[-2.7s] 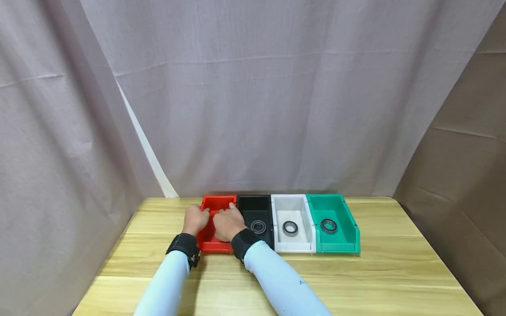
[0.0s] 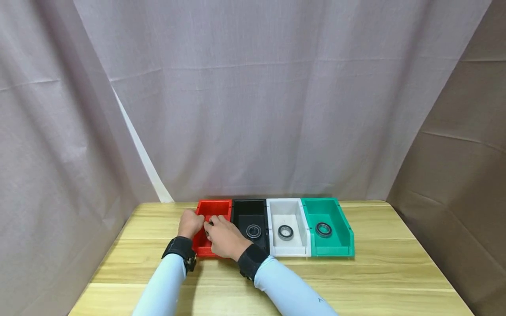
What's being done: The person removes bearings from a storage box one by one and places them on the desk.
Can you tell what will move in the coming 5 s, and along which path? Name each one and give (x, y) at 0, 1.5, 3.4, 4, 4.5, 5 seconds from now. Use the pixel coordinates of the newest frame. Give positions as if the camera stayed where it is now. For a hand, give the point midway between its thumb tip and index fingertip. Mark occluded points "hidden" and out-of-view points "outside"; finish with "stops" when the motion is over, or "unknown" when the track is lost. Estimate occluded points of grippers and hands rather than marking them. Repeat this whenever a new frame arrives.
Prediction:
black and silver ring bearing: (210, 229) (206, 282) hidden hidden (207, 296) (207, 296)
left hand: (209, 219) (210, 218) (211, 218) (210, 218) (210, 209) (230, 212)
right hand: (217, 233) (214, 288) unknown

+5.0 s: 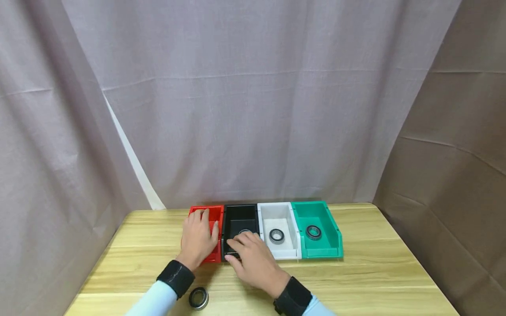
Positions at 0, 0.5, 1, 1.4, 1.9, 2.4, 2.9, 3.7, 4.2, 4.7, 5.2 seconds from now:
left hand: (222, 216) (240, 233) (241, 233) (243, 232) (240, 232) (235, 225) (235, 218) stops
right hand: (236, 248) (258, 233) (263, 230) (267, 230) (267, 232) (267, 231) (266, 230) (261, 232) (259, 230) stops

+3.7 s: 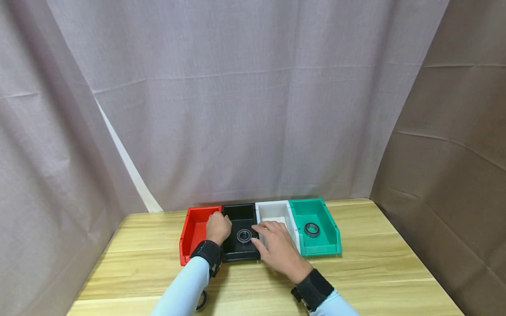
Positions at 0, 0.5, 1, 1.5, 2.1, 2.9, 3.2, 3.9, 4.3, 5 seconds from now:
right hand: (260, 232) (258, 229) (258, 231) (256, 229) (243, 228) (251, 240) (251, 239) (250, 239) (248, 238) (243, 235)

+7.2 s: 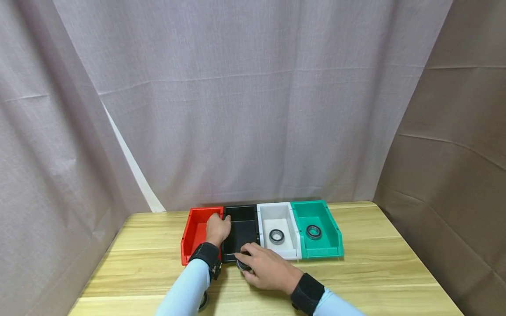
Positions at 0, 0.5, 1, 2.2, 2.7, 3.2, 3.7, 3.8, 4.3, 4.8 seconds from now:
black and silver ring bearing: (244, 263) (241, 279) (244, 284) stops
left hand: (234, 216) (234, 216) (234, 217) (235, 218) (235, 218) (235, 218) (234, 213) (235, 212) (241, 208) (256, 224)
right hand: (247, 262) (246, 279) (248, 286) (250, 289) (250, 289) (249, 289) (244, 283) (242, 277) (258, 244) (276, 233)

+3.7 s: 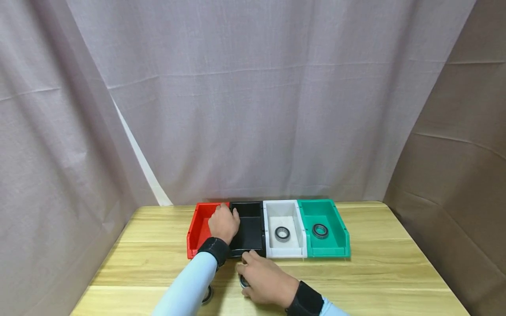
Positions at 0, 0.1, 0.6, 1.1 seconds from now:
left hand: (240, 210) (241, 208) (247, 204) (261, 222)
right hand: (249, 280) (247, 274) (263, 242) (281, 232)

